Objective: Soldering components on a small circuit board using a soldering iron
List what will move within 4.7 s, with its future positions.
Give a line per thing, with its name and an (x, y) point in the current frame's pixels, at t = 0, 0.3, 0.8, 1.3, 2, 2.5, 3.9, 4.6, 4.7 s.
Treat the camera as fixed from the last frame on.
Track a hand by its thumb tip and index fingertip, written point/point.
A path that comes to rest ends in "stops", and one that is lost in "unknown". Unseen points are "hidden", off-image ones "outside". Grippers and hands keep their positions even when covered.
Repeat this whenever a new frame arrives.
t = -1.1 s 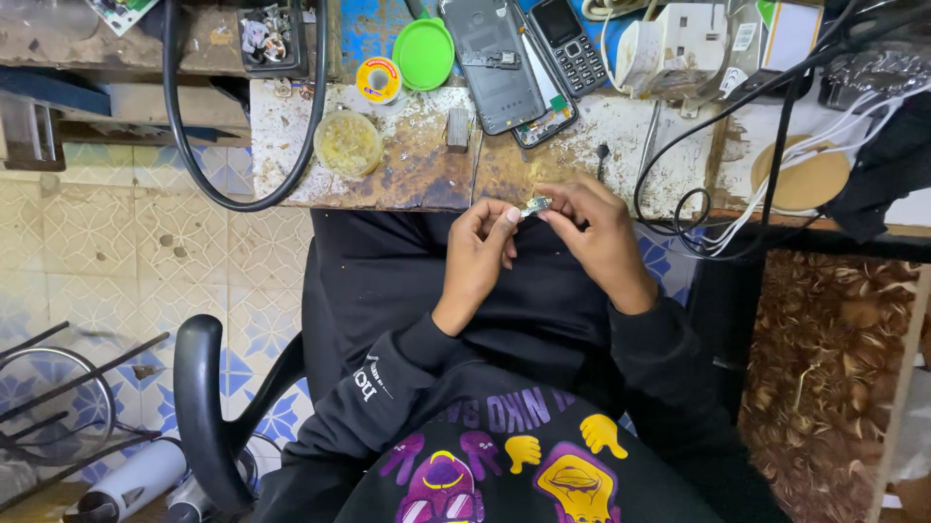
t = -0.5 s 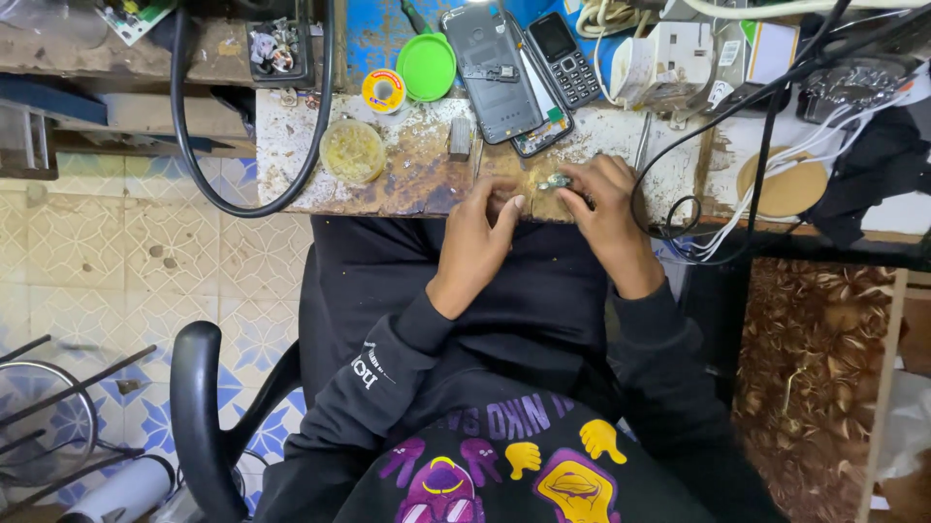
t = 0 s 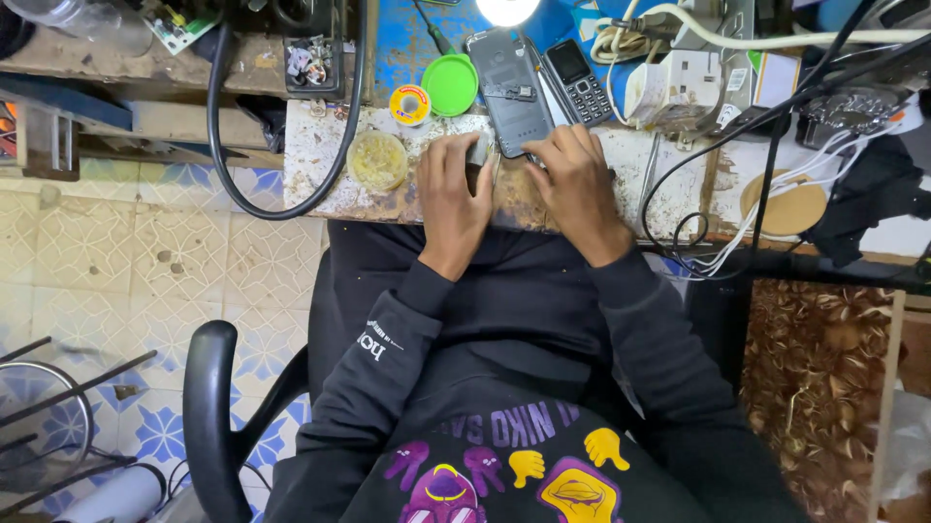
dark grey phone back cover: (509, 92) (509, 90) (479, 75) (452, 72) (460, 75) stops
opened smartphone with exposed battery: (547, 99) (547, 99) (547, 99) (547, 99) (547, 99) (539, 92) (544, 100) (556, 120) (554, 116)
small grey metal block: (477, 151) (456, 158) (446, 157) stops
left hand: (488, 162)/(473, 134) (458, 161)/(455, 148) (448, 163)/(443, 147) (449, 164)/(441, 146) (514, 177)/(521, 163) (537, 125)/(557, 112) (521, 173)/(534, 160) (538, 156)/(502, 125) (538, 152)/(504, 117)
right hand: (526, 167)/(527, 150) (522, 159)/(521, 154) (492, 139)/(492, 141) (466, 140)/(469, 142) (590, 153)/(588, 144) (588, 163)/(588, 152) (585, 140)/(586, 146) (604, 158)/(598, 143) (603, 162)/(597, 146)

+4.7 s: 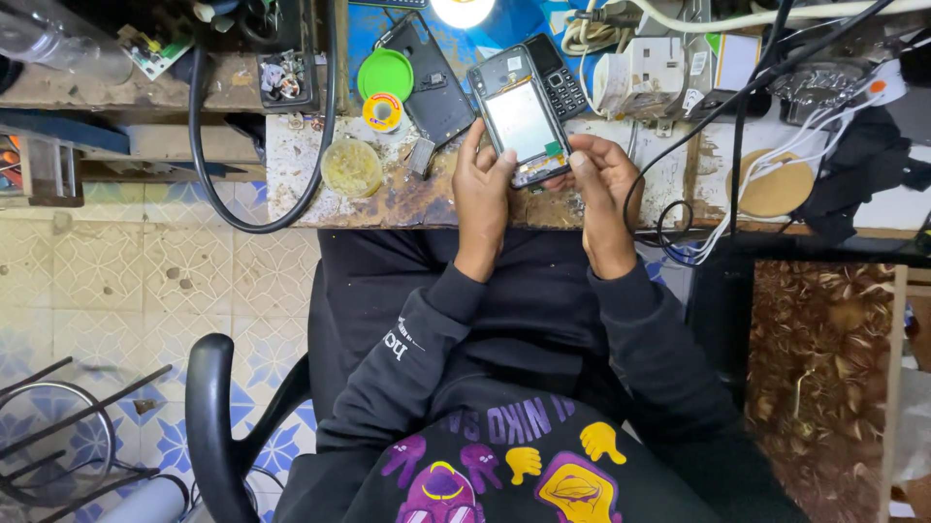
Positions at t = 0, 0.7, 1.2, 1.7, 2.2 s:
left hand: (514, 151)/(480, 119) (504, 153)/(488, 125) (498, 156)/(478, 126) (505, 162)/(490, 131) (500, 176)/(484, 137)
right hand: (578, 157)/(572, 141) (582, 159)/(582, 153) (572, 166)/(563, 162) (573, 163)/(559, 173) (573, 162)/(557, 172)

